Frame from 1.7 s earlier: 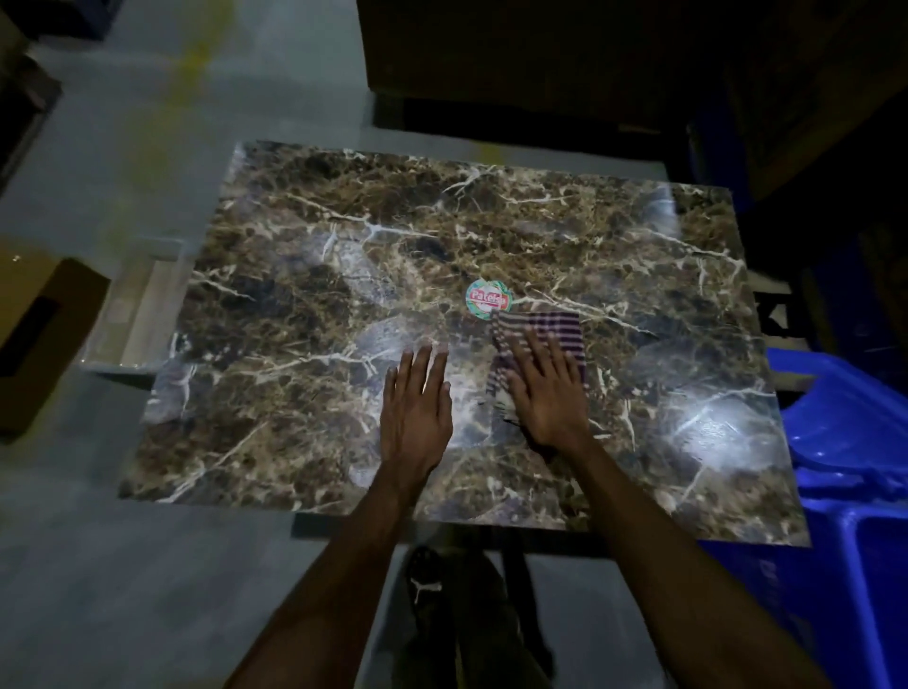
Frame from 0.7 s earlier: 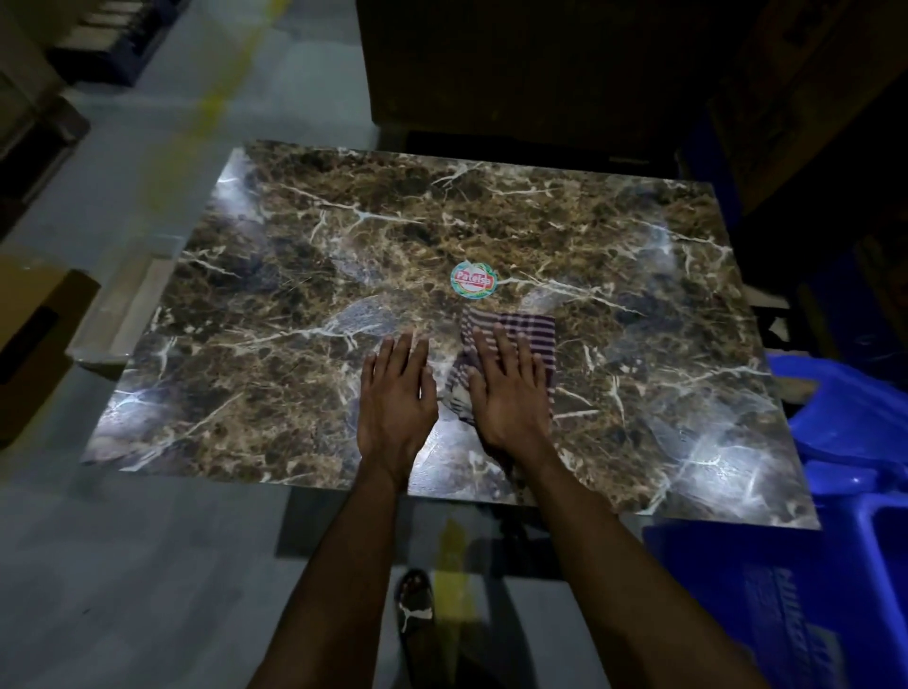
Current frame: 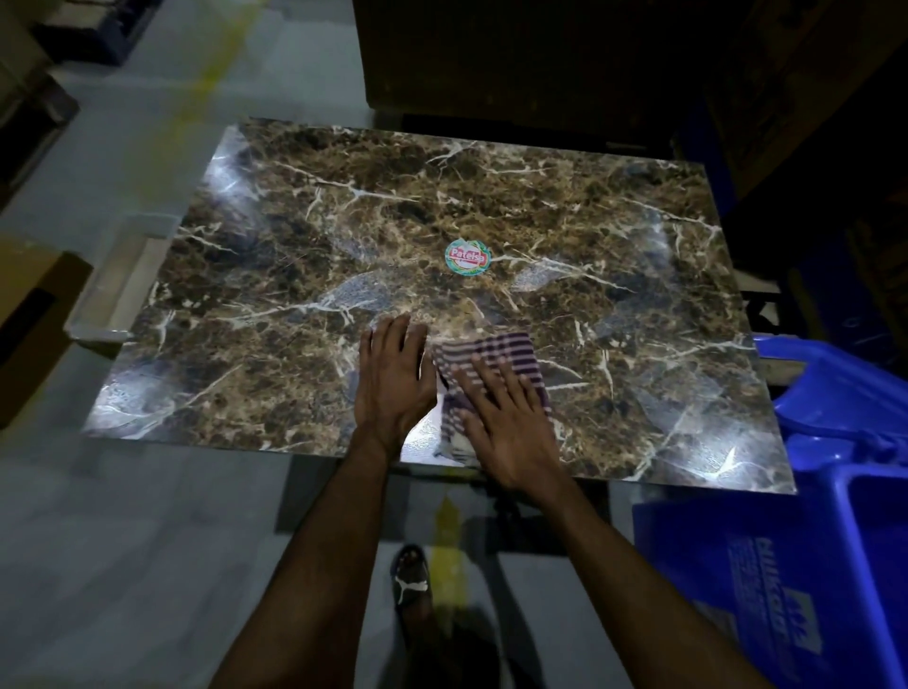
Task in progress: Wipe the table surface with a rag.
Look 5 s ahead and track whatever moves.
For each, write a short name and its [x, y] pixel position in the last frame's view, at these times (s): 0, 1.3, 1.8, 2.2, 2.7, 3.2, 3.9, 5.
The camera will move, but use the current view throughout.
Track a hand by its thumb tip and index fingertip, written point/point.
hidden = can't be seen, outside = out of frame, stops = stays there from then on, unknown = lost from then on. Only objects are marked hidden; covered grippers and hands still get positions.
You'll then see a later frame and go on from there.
purple and white checkered rag: [492, 391] [540, 397] [550, 397] [585, 389] [599, 385] [584, 374] [561, 405] [575, 339]
left hand: [425, 357]/[419, 330] [462, 380]/[443, 347] [487, 387]/[482, 356] [489, 386]/[485, 359] [487, 386]/[483, 354] [485, 385]/[482, 354] [490, 381]/[475, 343] [482, 326]/[478, 311]
right hand: [472, 413]/[466, 370] [508, 409]/[516, 368] [520, 411]/[526, 367] [551, 394]/[563, 356] [566, 390]/[577, 354] [552, 384]/[565, 348] [534, 422]/[539, 378] [549, 348]/[556, 312]

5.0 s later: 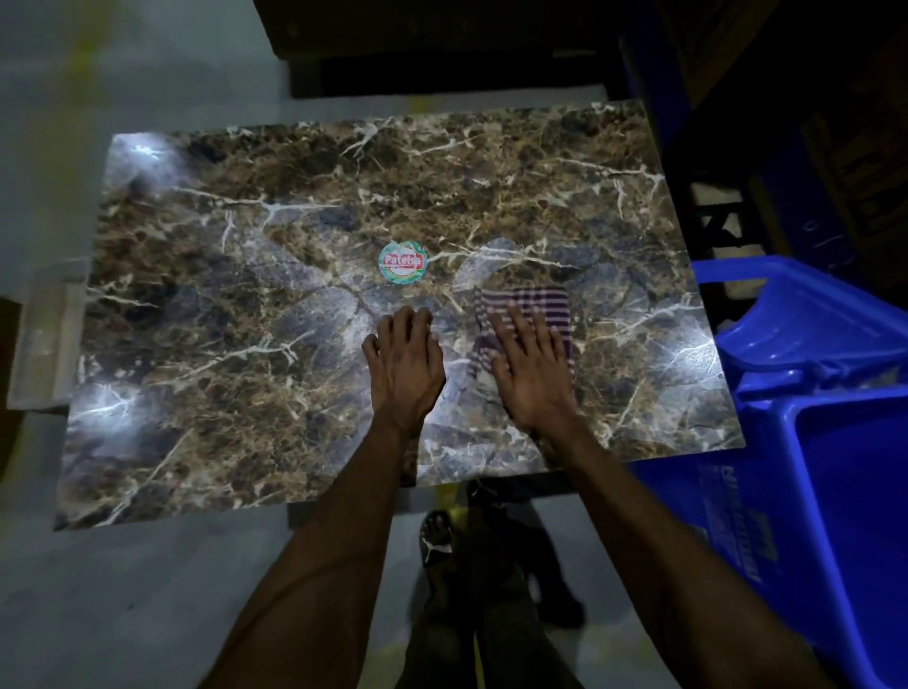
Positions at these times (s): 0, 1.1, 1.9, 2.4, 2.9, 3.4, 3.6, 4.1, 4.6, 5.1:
purple and white checkered rag: [522, 338] [519, 296] [503, 300] [496, 278] [481, 263] [468, 238] [505, 231] [506, 224] [503, 216] [496, 204]
left hand: [428, 339]/[422, 321] [430, 338]/[420, 307] [418, 291]/[411, 281] [420, 244]/[411, 237] [419, 244]/[411, 224] [413, 246]/[410, 223] [414, 247]/[410, 225] [418, 246]/[410, 220] [414, 194]/[410, 179] [407, 186]/[402, 161]
right hand: [497, 352]/[500, 312] [491, 306]/[498, 271] [485, 321]/[478, 286] [476, 297]/[471, 262] [463, 283]/[458, 245] [447, 259]/[444, 224] [481, 246]/[495, 210] [482, 239]/[485, 204] [483, 233]/[483, 201] [476, 221]/[473, 187]

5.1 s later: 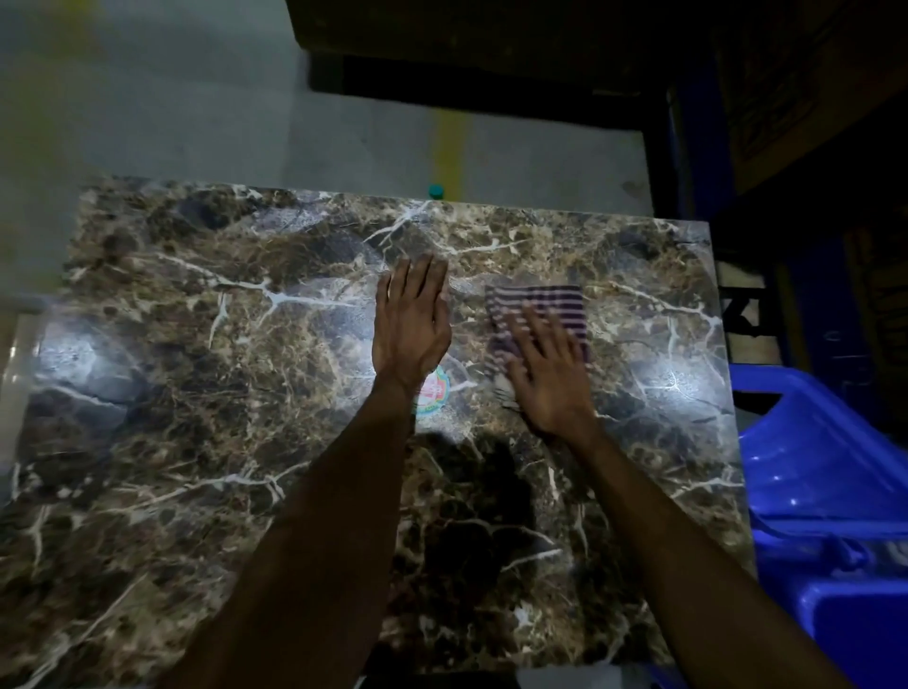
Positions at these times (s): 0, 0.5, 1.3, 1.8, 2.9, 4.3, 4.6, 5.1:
purple and white checkered rag: [538, 340] [508, 311] [552, 258] [539, 289] [528, 295] [613, 245] [570, 276] [559, 264]
left hand: [438, 297]/[436, 262] [439, 295]/[435, 261] [438, 296]/[437, 261] [439, 295]/[436, 262] [446, 301]/[444, 263] [504, 304]/[498, 266] stops
right hand: [512, 355]/[514, 312] [484, 331]/[485, 289] [522, 271]/[531, 236] [512, 301]/[516, 263] [504, 311]/[505, 272] [585, 247]/[595, 216] [547, 292]/[547, 253] [535, 277]/[534, 240]

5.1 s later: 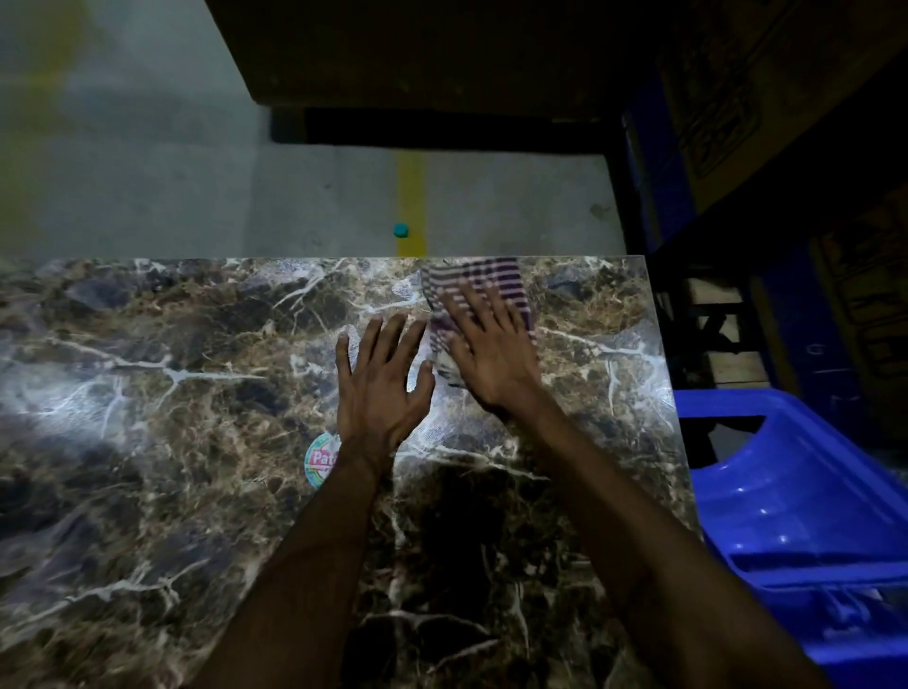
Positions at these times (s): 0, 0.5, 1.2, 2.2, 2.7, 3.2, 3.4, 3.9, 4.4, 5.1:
purple and white checkered rag: [480, 315] [484, 312] [574, 339] [567, 310] [578, 292] [595, 294] [638, 348] [632, 407] [620, 419] [592, 420]
left hand: [423, 364]/[414, 320] [427, 359]/[416, 318] [448, 328]/[423, 311] [495, 319]/[480, 280] [501, 322]/[485, 279] [506, 326]/[492, 284] [507, 332]/[493, 292] [503, 346]/[493, 308] [461, 437]/[458, 393] [450, 435]/[439, 393]
right hand: [453, 332]/[452, 291] [457, 326]/[458, 286] [547, 353]/[546, 314] [540, 324]/[544, 281] [551, 302]/[554, 263] [567, 302]/[573, 265] [609, 358]/[615, 318] [605, 416]/[607, 372] [594, 439]/[592, 393] [562, 432]/[570, 386]

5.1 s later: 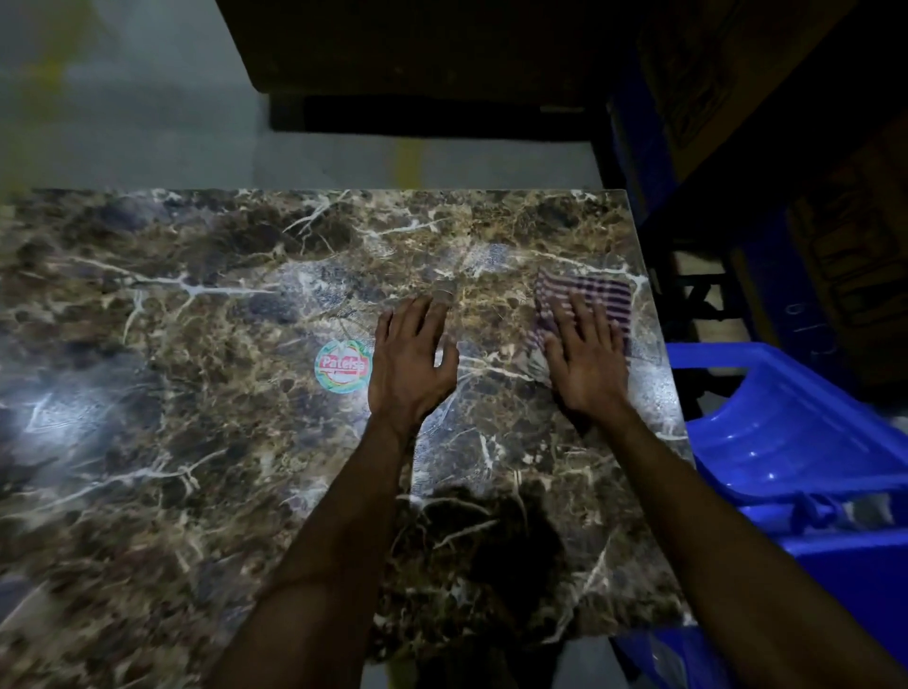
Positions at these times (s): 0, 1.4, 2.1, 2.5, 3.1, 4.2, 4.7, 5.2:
purple and white checkered rag: [580, 324] [476, 353] [473, 312] [480, 347] [464, 373] [453, 385] [453, 396] [453, 396]
left hand: [450, 341]/[438, 304] [380, 351]/[368, 314] [370, 350]/[357, 315] [360, 353]/[354, 320] [351, 383]/[340, 348] [348, 427]/[336, 383] stops
right hand: [553, 335]/[560, 297] [456, 377]/[450, 334] [443, 335]/[449, 295] [456, 371]/[455, 329] [437, 392]/[444, 348] [421, 400]/[431, 354] [419, 412]/[430, 366] [414, 413]/[427, 367]

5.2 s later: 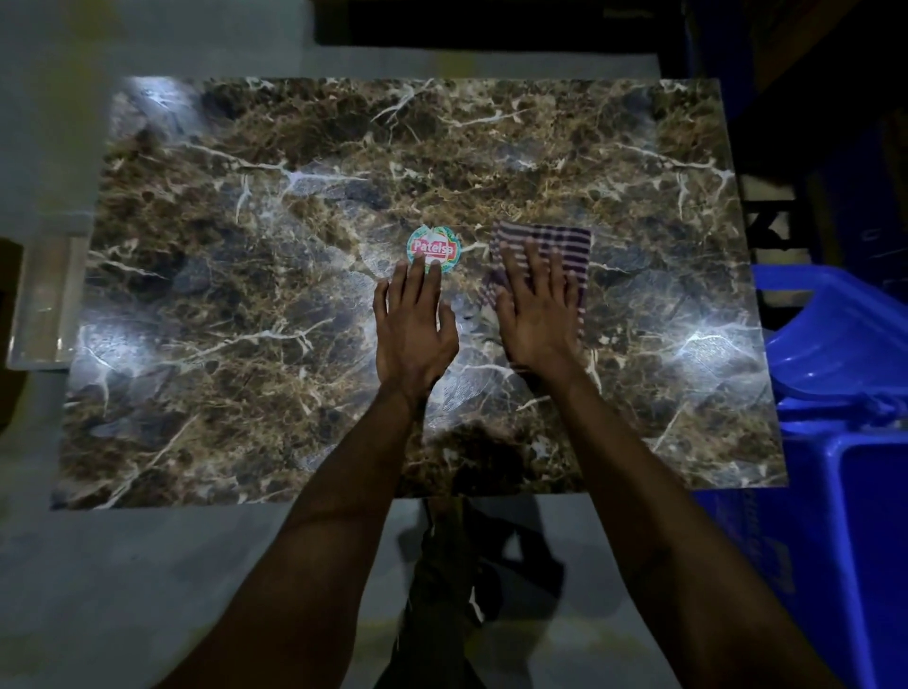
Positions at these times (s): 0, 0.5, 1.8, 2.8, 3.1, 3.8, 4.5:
purple and white checkered rag: [539, 277] [551, 280] [558, 319] [622, 327] [669, 282] [668, 307] [740, 330]
left hand: [442, 304]/[430, 264] [442, 302]/[429, 263] [463, 314]/[454, 272] [524, 329]/[501, 285] [553, 330]/[546, 290] [584, 326]/[561, 290] [602, 326]/[588, 285]
right hand: [503, 291]/[513, 251] [515, 293]/[525, 254] [537, 341]/[536, 299] [600, 352]/[598, 309] [634, 297]/[644, 258] [646, 337]/[642, 295] [714, 350]/[718, 305]

